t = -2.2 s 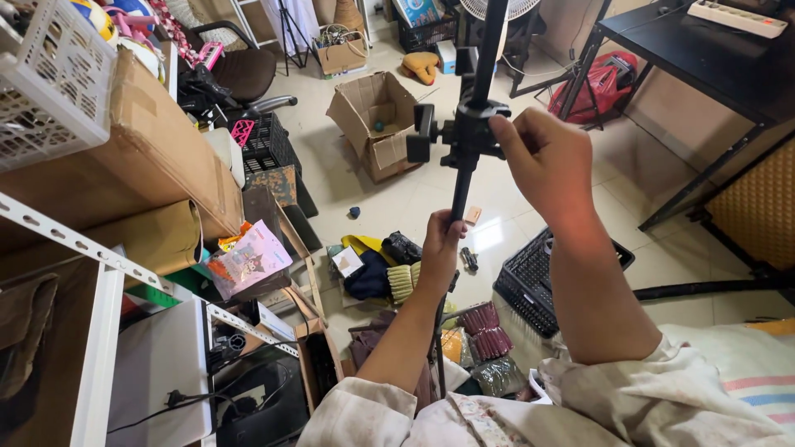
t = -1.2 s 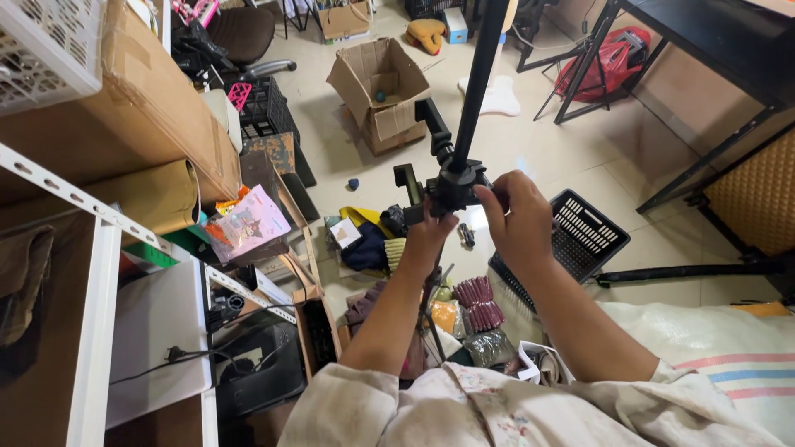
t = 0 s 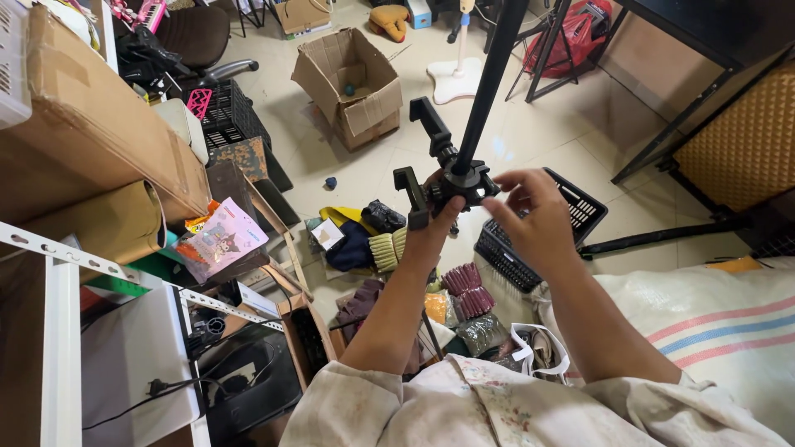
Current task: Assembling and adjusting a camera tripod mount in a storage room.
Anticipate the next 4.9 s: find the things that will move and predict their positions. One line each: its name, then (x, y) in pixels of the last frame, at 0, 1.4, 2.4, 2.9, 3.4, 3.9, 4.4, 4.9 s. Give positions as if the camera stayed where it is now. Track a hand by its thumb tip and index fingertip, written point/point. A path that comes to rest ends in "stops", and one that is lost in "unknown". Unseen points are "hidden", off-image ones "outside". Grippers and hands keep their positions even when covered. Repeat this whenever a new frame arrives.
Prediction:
black tripod stand: (447, 230) (439, 236) (438, 241) (436, 246) (442, 243) (454, 230) (458, 223) (466, 230)
black clamp-on phone holder: (445, 151) (442, 140) (437, 139) (438, 143) (442, 154) (457, 171) (455, 166) (442, 169)
black clamp-on phone holder: (425, 196) hidden hidden hidden (483, 200) (483, 200) (483, 200) (475, 208)
left hand: (459, 201)/(448, 171) (474, 171)/(456, 139) (473, 176)/(451, 146) (472, 173)/(449, 146) (481, 178)/(455, 149) (483, 193)/(459, 146) (468, 181)/(447, 157) (462, 184)/(450, 150)
right hand: (485, 201)/(499, 186) (487, 187)/(495, 179) (483, 188)/(490, 183) (485, 186)/(493, 174) (490, 153)/(486, 129) (479, 151)/(474, 119) (477, 180)/(485, 149) (469, 175)/(490, 152)

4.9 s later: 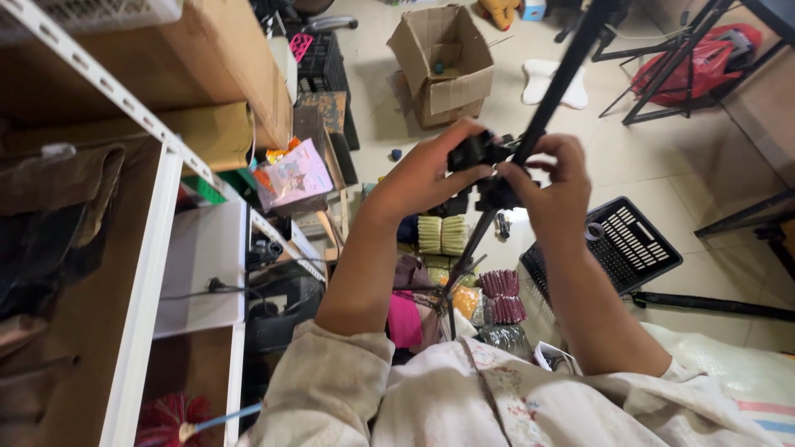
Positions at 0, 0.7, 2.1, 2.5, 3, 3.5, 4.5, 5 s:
black tripod stand: (484, 223) (508, 211) (398, 204) (337, 234) (316, 238) stops
black clamp-on phone holder: (475, 151) (335, 121) (305, 241) (290, 275) (318, 283) (340, 354) outside outside
black clamp-on phone holder: (494, 194) (505, 179) (350, 174) (277, 220) (257, 222) stops
red duster with blue handle: (180, 425) (180, 425) (180, 425) (180, 425) (180, 425) (180, 425) (211, 435) (255, 389)
left hand: (490, 170)/(488, 135) (306, 125)/(295, 114) (293, 229)/(286, 222) (269, 260)/(269, 254) (306, 280)/(307, 266) (309, 337)/(322, 324) outside outside
right hand: (501, 167)/(527, 150) (547, 147)/(597, 113) (369, 171)/(366, 150) (304, 217)/(293, 198) (323, 290)/(302, 263) (330, 350)/(314, 331) (223, 428)/(213, 409) (307, 382)/(291, 365)

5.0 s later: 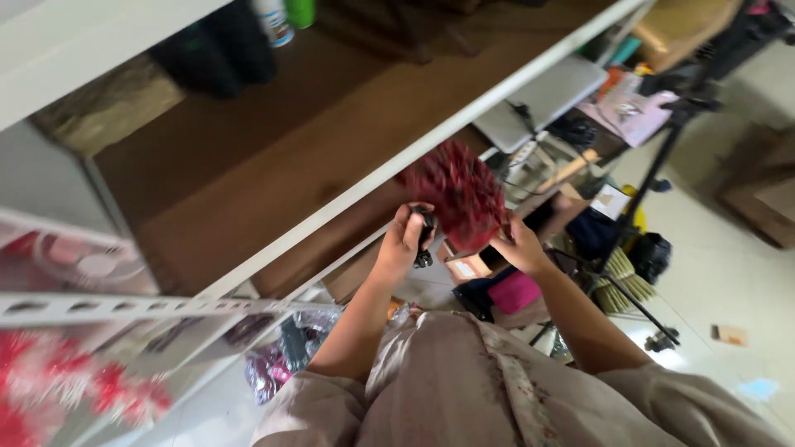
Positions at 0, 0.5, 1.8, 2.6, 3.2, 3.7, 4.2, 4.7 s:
black clamp-on phone holder: (424, 236) hidden hidden (492, 235) (431, 247) (506, 235) (515, 267) (492, 263)
red duster with blue handle: (462, 196) (556, 218) (615, 264) (605, 209) (321, 151) stops
left hand: (418, 214)/(429, 210) (534, 235)/(534, 212) (518, 184)/(545, 202) (461, 183)/(488, 198) (401, 191)/(432, 203) (492, 208)/(508, 217) (516, 220)/(533, 225) (498, 221)/(512, 226)
right hand: (491, 233)/(495, 212) (617, 283)/(619, 252) (660, 355)/(667, 330) (636, 289)/(649, 261) (426, 178)/(426, 160) (508, 238)/(517, 214) (545, 243)/(570, 225) (522, 236)/(524, 230)

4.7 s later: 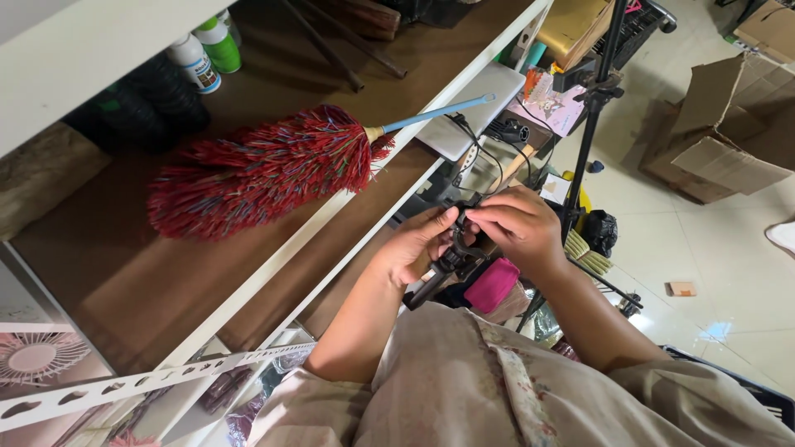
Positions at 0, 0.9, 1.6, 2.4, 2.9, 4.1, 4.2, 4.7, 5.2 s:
black clamp-on phone holder: (452, 248) (450, 236) (456, 241) (443, 228) (444, 219) (446, 245) (448, 245) (459, 232) (459, 227)
left hand: (452, 210)/(466, 214) (439, 198)/(452, 191) (452, 205)/(466, 189) (438, 194)/(440, 178) (448, 202)/(445, 184) (460, 224)/(463, 214) (463, 225)/(466, 215) (479, 257)/(464, 209) (473, 248)/(463, 203)
right hand: (473, 218)/(473, 211) (466, 251)/(466, 190) (470, 230)/(476, 208) (453, 238)/(477, 223) (483, 214)/(490, 199) (482, 229)/(475, 210) (483, 228)/(478, 210) (484, 233)/(482, 217) (479, 231)/(486, 203)

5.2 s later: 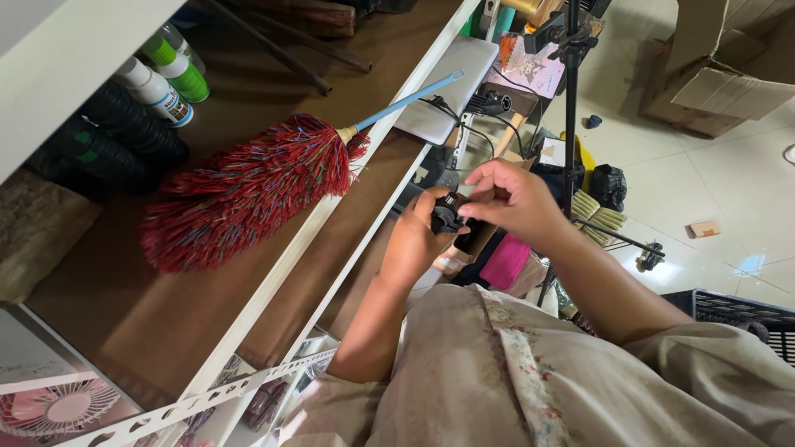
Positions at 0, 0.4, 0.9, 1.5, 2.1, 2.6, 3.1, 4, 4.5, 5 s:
black clamp-on phone holder: (447, 215) (448, 214) (447, 215) (449, 213) (455, 216) (479, 209) (495, 211) (496, 207) (501, 204) (500, 198)
left hand: (466, 232)/(446, 190) (464, 231)/(445, 191) (466, 231)/(446, 192) (470, 233)/(448, 195) (477, 234)/(455, 196) (497, 229)/(477, 186) (514, 228)/(498, 189) (509, 224)/(496, 185) (515, 225)/(502, 185) (514, 216)/(505, 175)
right hand: (467, 215)/(469, 185) (465, 213)/(472, 161) (467, 216)/(476, 161) (470, 215)/(483, 156) (475, 216)/(488, 165) (497, 212)/(517, 168) (515, 209)/(535, 176) (512, 207)/(537, 175) (518, 206)/(534, 185) (520, 201)/(516, 193)

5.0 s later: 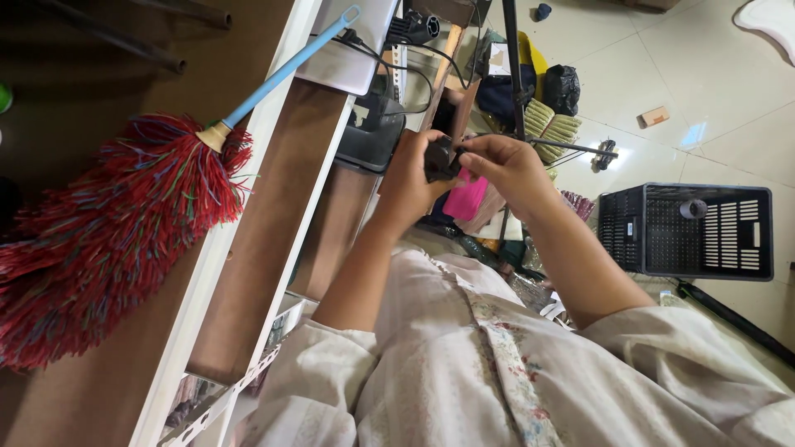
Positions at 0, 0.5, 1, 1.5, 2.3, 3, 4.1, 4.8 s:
black tripod stand: (513, 60) (513, 60) (513, 60) (513, 60) (481, 27) (616, 100) (738, 101) (726, 94)
black clamp-on phone holder: (442, 159) (442, 161) (454, 159) (427, 179) hidden hidden hidden hidden
black clamp-on phone holder: hidden hidden hidden hidden outside (663, 24) outside outside
left hand: (460, 178)/(443, 134) (461, 175)/(443, 139) (436, 186)/(404, 147) (425, 195)/(409, 167) (433, 148)/(420, 115) (569, 62)/(554, 11) (707, 49)/(720, 13) (766, 75)/(790, 8)
right hand: (464, 158)/(459, 148) (460, 156)/(457, 153) (452, 149)/(468, 157) (435, 155)/(439, 165) outside (625, 67)/(668, 15) (773, 82)/(733, 115) (763, 86)/(734, 110)

